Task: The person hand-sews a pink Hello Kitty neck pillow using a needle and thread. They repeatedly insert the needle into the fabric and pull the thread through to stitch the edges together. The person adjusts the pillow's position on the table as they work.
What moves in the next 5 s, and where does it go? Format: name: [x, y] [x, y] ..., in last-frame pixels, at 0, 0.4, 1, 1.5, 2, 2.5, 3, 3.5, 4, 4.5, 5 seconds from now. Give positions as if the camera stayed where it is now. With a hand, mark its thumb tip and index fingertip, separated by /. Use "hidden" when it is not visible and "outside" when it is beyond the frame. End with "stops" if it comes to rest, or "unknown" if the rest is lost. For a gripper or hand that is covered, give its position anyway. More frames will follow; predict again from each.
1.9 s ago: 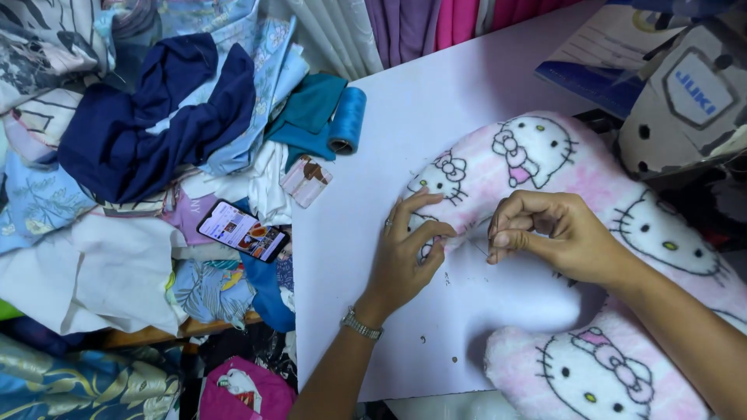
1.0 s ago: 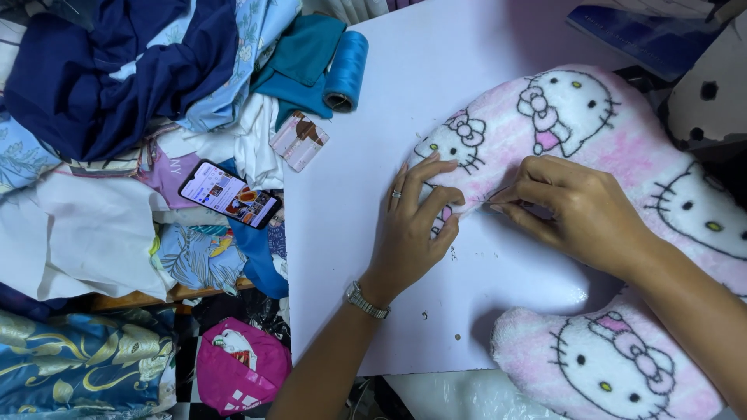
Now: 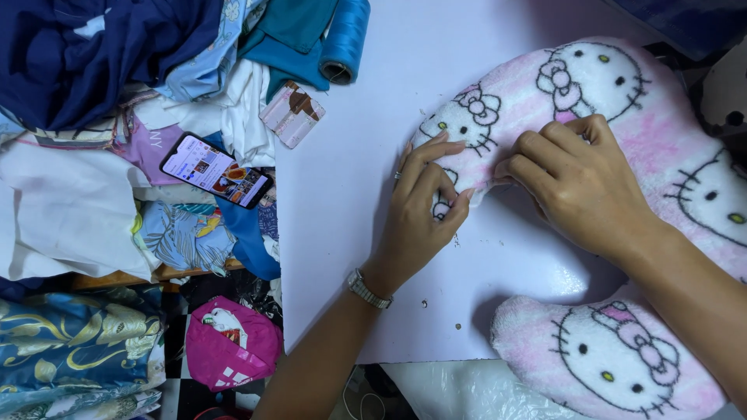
sewing needle with thread: [490, 184] [490, 187] [485, 194] [479, 206] [501, 212] [486, 214] [487, 193] [488, 189] [486, 189] [482, 188] [480, 188]
left hand: [467, 186]/[451, 199] [462, 190]/[459, 196] [473, 194]/[466, 201] [475, 215]/[468, 201] [470, 201]/[471, 196] [459, 208]/[462, 207] [462, 196]/[453, 209] [457, 197]/[449, 209] stops
right hand: [522, 151]/[520, 170] [524, 151]/[506, 170] [493, 163]/[497, 180] [481, 189]/[485, 198] [525, 207]/[521, 205] [497, 217]/[492, 214] [504, 184]/[506, 189] [505, 178]/[508, 187] [507, 177]/[508, 188] [504, 174]/[495, 181] [503, 170]/[494, 177]

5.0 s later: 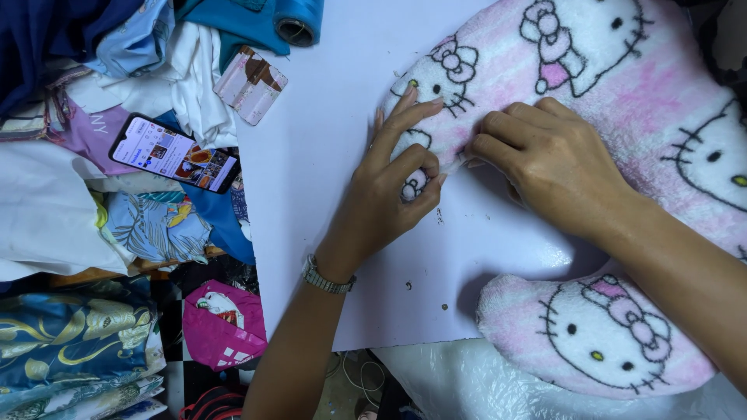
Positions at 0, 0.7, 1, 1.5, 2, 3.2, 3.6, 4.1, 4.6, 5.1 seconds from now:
pink Hello Kitty neck pillow: [654, 96] [650, 92] [652, 92] [658, 94] [662, 89] [660, 98] [646, 97] [632, 96] [618, 95] [641, 99]
sewing needle with thread: [463, 161] [457, 171] [453, 174] [447, 182] [473, 179] [493, 241] [477, 218] [462, 195] [448, 174] [476, 184]
left hand: [435, 173]/[428, 183] [439, 168]/[432, 179] [448, 178]/[438, 180] [441, 180]/[433, 175] [449, 175]/[454, 168] [448, 185]/[472, 167] unknown
right hand: [487, 139]/[478, 147] [484, 149]/[472, 163] [476, 154]/[470, 164] [458, 183]/[457, 175] [488, 179]/[486, 177] [517, 245]/[510, 239] [485, 190]/[480, 186] [469, 157]/[460, 149] [460, 166]/[458, 161] [490, 161]/[477, 161]

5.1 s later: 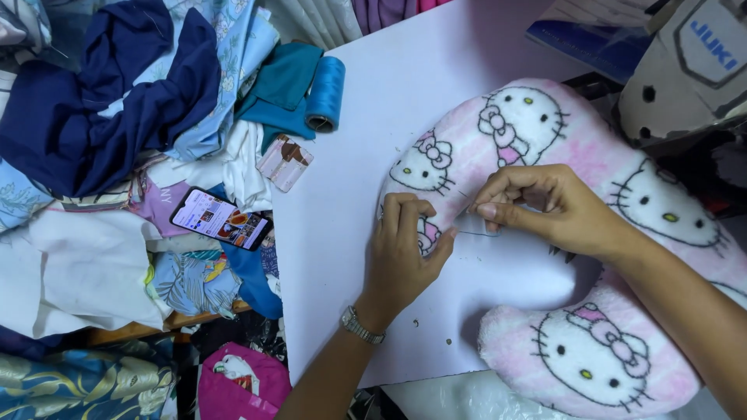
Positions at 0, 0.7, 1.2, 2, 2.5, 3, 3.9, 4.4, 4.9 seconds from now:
pink Hello Kitty neck pillow: [593, 163] [600, 165] [596, 155] [582, 154] [577, 158] [573, 159] [574, 151] [587, 150] [587, 155]
sewing needle with thread: [474, 232] [459, 225] [459, 222] [459, 220] [460, 220] [456, 222] [450, 219] [460, 224] [457, 227]
left hand: [448, 228]/[432, 215] [429, 234]/[429, 220] [429, 233]/[430, 216] [428, 234]/[428, 216] [429, 231]/[427, 218] [430, 227]/[428, 222] [465, 252]/[437, 215] [425, 225]/[431, 223] [423, 230]/[432, 224]
right hand: [482, 214]/[473, 214] [477, 225]/[463, 220] [480, 227]/[470, 220] [471, 202]/[480, 207] [478, 191]/[469, 203] [482, 195]/[466, 208] [461, 215]/[460, 219] [484, 229]/[479, 228] [480, 223]/[479, 219]

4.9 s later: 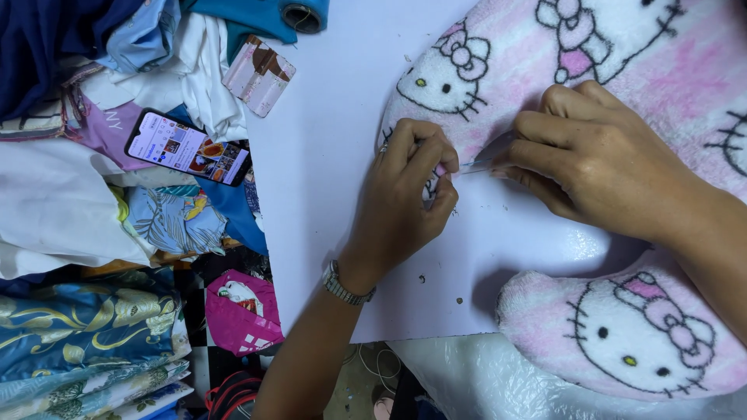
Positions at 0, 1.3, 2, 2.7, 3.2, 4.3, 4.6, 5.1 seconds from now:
pink Hello Kitty neck pillow: [694, 72] [689, 76] [684, 74] [684, 75] [682, 76] [704, 63] [728, 68] [711, 69]
sewing needle with thread: [476, 171] [476, 165] [478, 163] [485, 157] [478, 159] [457, 176] [476, 164] [495, 178]
left hand: [433, 175]/[446, 169] [446, 181]/[450, 164] [442, 177]/[441, 174] [443, 174]/[443, 177] [443, 174]/[445, 175] [437, 191]/[436, 193] [486, 215]/[464, 158] [463, 164]/[460, 149]
right hand: [506, 166]/[506, 161] [501, 146]/[493, 152] [499, 145]/[495, 160] [506, 137]/[505, 147] [499, 145]/[493, 154] [478, 187]/[474, 174] [494, 170]/[486, 169] [511, 183]/[506, 183]

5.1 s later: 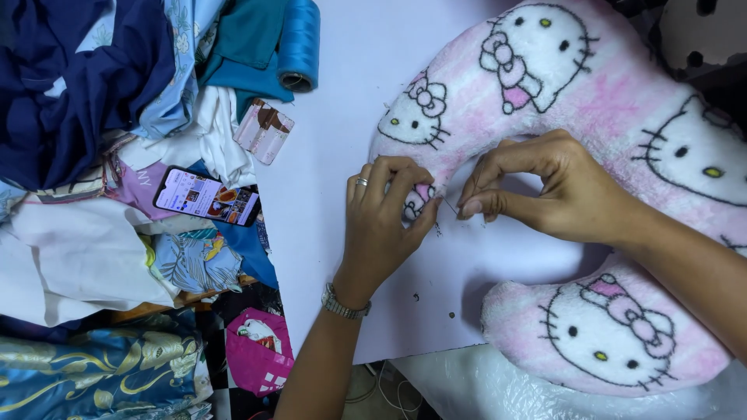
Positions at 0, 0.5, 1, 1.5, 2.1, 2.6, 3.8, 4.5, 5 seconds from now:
pink Hello Kitty neck pillow: [624, 99] [614, 101] [604, 97] [601, 98] [594, 97] [589, 98] [616, 98] hidden hidden
sewing needle with thread: [451, 207] [454, 182] [452, 195] [453, 192] [454, 188] [447, 190] [429, 205] hidden hidden
left hand: [434, 195]/[427, 182] [422, 200]/[412, 194] [415, 205]/[411, 201] [413, 206]/[411, 200] [410, 203]/[410, 203] [416, 199]/[410, 204] [416, 209]/[411, 213] unknown
right hand: [464, 209]/[461, 210] [472, 189]/[460, 182] [474, 192]/[485, 190] [479, 178]/[471, 180] [466, 154]/[466, 174] [454, 161]/[460, 176] [437, 202]/[443, 195] unknown

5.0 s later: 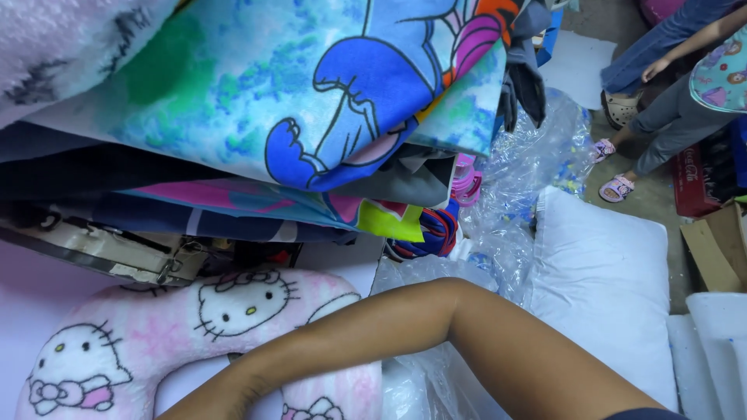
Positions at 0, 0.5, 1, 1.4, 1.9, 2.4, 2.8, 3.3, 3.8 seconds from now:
pink Hello Kitty neck pillow: hidden [162, 346] [150, 342] [169, 325] [130, 407] [173, 389] outside [57, 280] [95, 283]
sewing needle with thread: hidden hidden outside outside outside outside [302, 409] [325, 336] [291, 402]

